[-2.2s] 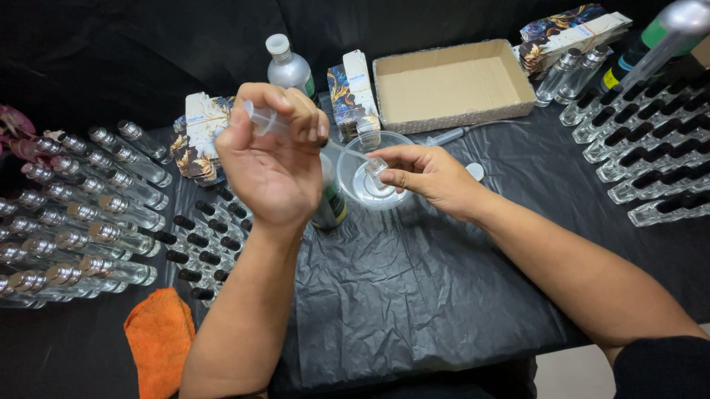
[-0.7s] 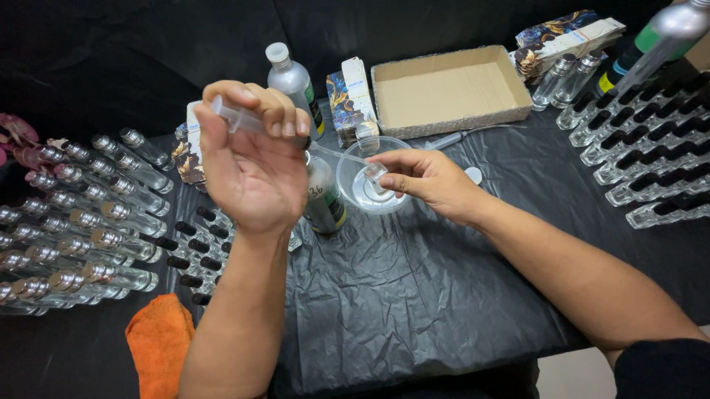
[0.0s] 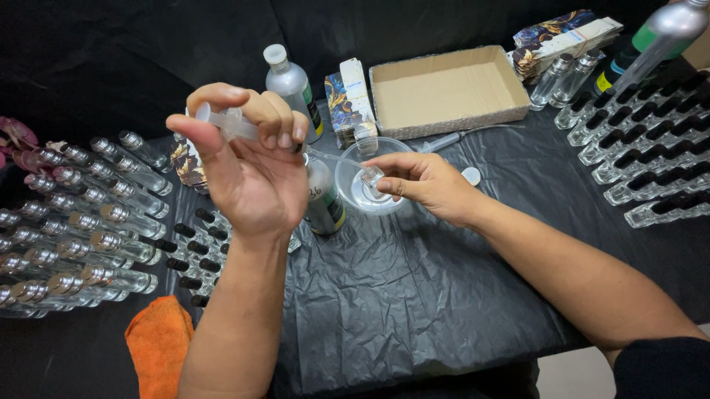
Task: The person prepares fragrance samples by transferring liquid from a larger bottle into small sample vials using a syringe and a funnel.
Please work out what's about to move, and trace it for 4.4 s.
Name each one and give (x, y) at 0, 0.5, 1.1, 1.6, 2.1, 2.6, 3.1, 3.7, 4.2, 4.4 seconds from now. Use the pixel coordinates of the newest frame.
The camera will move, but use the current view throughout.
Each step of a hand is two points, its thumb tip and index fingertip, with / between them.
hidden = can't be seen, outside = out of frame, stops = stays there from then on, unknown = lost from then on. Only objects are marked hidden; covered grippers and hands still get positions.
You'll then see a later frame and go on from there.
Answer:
clear plastic syringe with tube: (253, 131) (256, 132) (251, 133) (250, 127) (206, 118) (215, 122) (220, 123) (226, 126) stops
small square glass vial: (373, 178) (373, 177) (374, 177) (377, 175) (394, 165) (404, 147) (406, 142) (408, 147) (433, 121) (414, 151)
left hand: (177, 127)/(240, 103) (200, 118)/(252, 105) (175, 138)/(248, 114) (184, 107)/(237, 112) (110, 113)/(165, 98) (130, 119)/(190, 106) (140, 117)/(196, 106) (150, 117)/(206, 110) stops
right hand: (379, 186)/(362, 166) (380, 183)/(363, 164) (380, 184)/(363, 165) (381, 180)/(368, 165) (393, 161)/(385, 158) (402, 125)/(389, 145) (401, 122)/(387, 127) (405, 126)/(390, 139) (429, 107)/(409, 113) (409, 133)/(390, 139)

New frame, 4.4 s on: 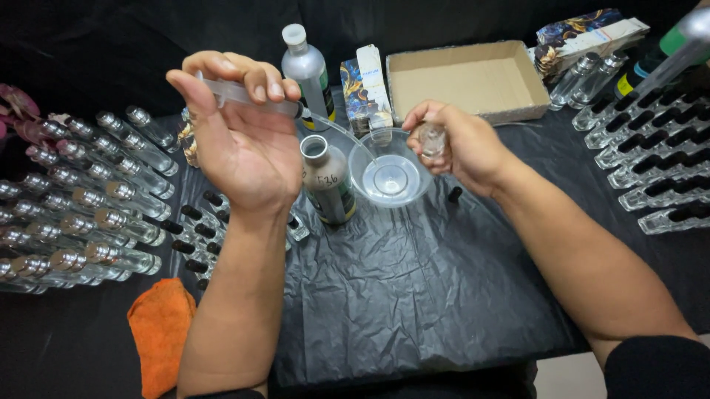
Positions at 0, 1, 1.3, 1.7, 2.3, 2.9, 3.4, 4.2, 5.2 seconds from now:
clear plastic syringe with tube: (251, 96) (254, 99) (251, 98) (255, 98) (262, 107) (273, 105) (298, 104) (341, 117) (311, 144)
small square glass vial: (432, 141) (418, 146) (419, 145) (418, 145) (407, 143) (402, 151) stops
left hand: (176, 81)/(231, 76) (178, 83)/(233, 78) (175, 79)/(232, 77) (182, 83)/(236, 79) (246, 110)/(252, 92) (246, 93)/(264, 83) (269, 86)/(299, 67) (341, 113)/(363, 98) (317, 150)/(331, 112)
right hand: (428, 122)/(408, 127) (413, 127)/(400, 136) (416, 128)/(401, 133) (415, 126)/(400, 134) (406, 156)/(398, 139) (416, 163)/(392, 143) (414, 163)/(399, 142) (413, 160)/(397, 142) (408, 160)/(395, 140)

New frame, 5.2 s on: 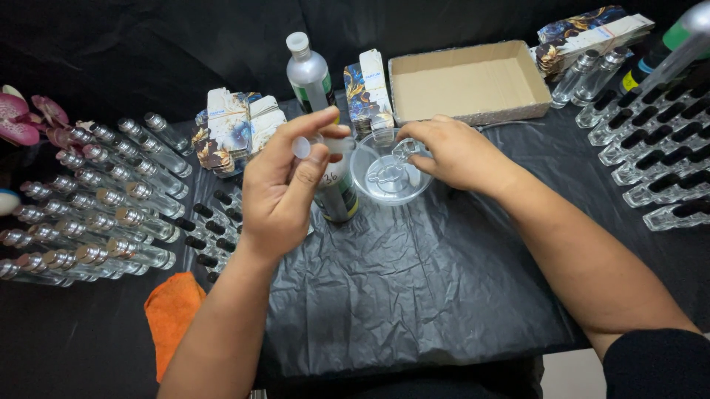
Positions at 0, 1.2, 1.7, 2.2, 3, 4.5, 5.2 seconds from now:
clear plastic syringe with tube: (314, 144) (334, 258) (352, 255) hidden hidden hidden hidden
small square glass vial: (407, 149) (407, 150) (406, 151) (401, 135) (404, 142) (407, 154) (406, 161)
black spray pump with dip tube: hidden hidden hidden (469, 175) (469, 175) (456, 121) (451, 125)
left hand: (319, 149)/(332, 114) (335, 268)/(331, 256) (349, 270)/(347, 261) (406, 173)/(397, 169) (413, 150)/(400, 135) (416, 161)/(410, 148) (417, 167)/(411, 154)
right hand: (413, 161)/(401, 141) (410, 162)/(400, 140) (409, 164)/(402, 143) (405, 148)/(397, 125) (441, 162)/(438, 134) (454, 131)/(449, 114) (451, 138)/(443, 122)

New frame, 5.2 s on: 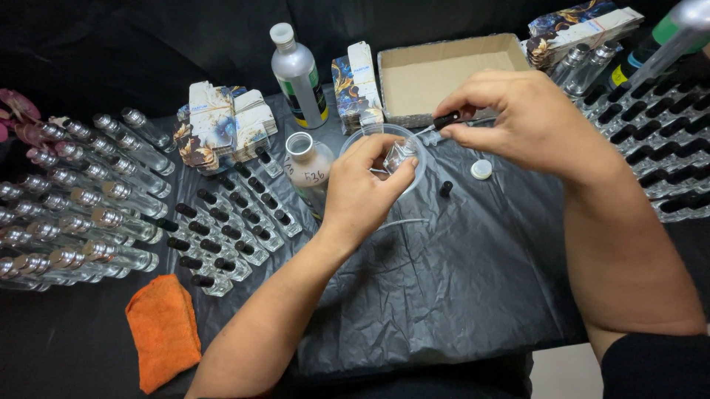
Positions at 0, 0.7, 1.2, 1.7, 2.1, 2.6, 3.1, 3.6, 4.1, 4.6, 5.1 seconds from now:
black spray pump with dip tube: (445, 120) (456, 112) (446, 120) (449, 121) (428, 143) (423, 148) (421, 152) (420, 154) (406, 135) (409, 135) (419, 139)
small black vial cap: (446, 190) (446, 190) (446, 190) (446, 190) (446, 190) (446, 190) (446, 190) (446, 190) (446, 190) (447, 151) (432, 129)
left hand: (410, 163)/(404, 149) (409, 163)/(403, 151) (410, 165)/(404, 151) (409, 164)/(404, 152) (418, 165)/(409, 144) (418, 167)/(409, 148) (418, 169)/(411, 151) (418, 168)/(408, 154) (406, 159)/(393, 143) (407, 157)/(397, 135) (416, 158)/(394, 137)
right hand: (444, 133)/(437, 117) (453, 127)/(448, 109) (447, 133)/(437, 117) (448, 135)/(438, 120) (427, 153)/(418, 141) (417, 132)/(424, 128) (420, 139)/(428, 153) (408, 146)/(437, 169) (450, 151)/(460, 159) (449, 152)/(446, 143) (443, 135)/(430, 117)

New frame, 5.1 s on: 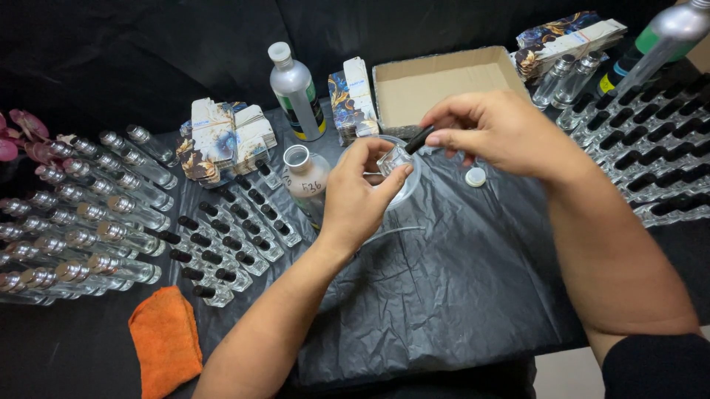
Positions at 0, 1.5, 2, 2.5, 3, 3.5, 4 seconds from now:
small square glass vial: (394, 162) (413, 92) (388, 81) (385, 77) stops
small black vial cap: (422, 137) (424, 74) (390, 65) (386, 62) stops
left hand: (408, 166)/(387, 147) (424, 240)/(407, 220) (426, 265)/(413, 242) (424, 263)/(410, 244) (423, 262)/(408, 241) (417, 253)/(411, 241) (413, 252)/(409, 238)
right hand: (433, 144)/(421, 127) (419, 93)/(422, 83) (391, 81)/(395, 68) (389, 81)/(393, 64) (389, 78)/(392, 62) (388, 81)/(389, 61) (412, 110)/(420, 97)

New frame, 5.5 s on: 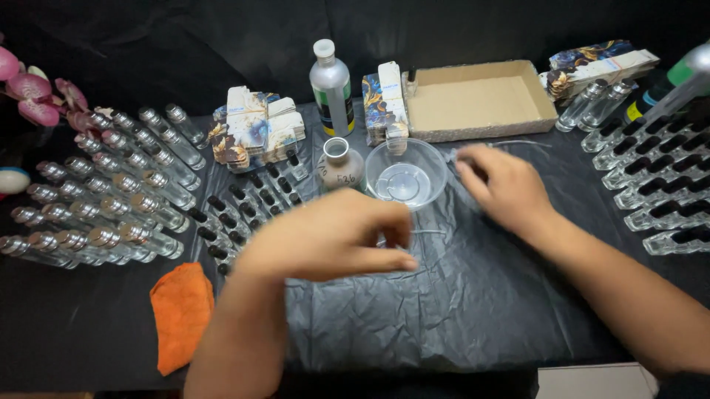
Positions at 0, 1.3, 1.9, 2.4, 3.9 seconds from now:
small square glass vial: (298, 170) (280, 141) (399, 139) (422, 146) (419, 176)
small black vial cap: (293, 158) (269, 121) (392, 116) (433, 123) (469, 177)
left hand: (410, 261)/(409, 244) (278, 129)/(270, 120) (401, 132)/(403, 114) (430, 165)/(425, 144) (420, 191)/(416, 171)
right hand: (461, 167)/(457, 154) (457, 203)/(452, 191) (407, 161)/(405, 118) (444, 155)/(432, 129) (449, 137)/(455, 154)

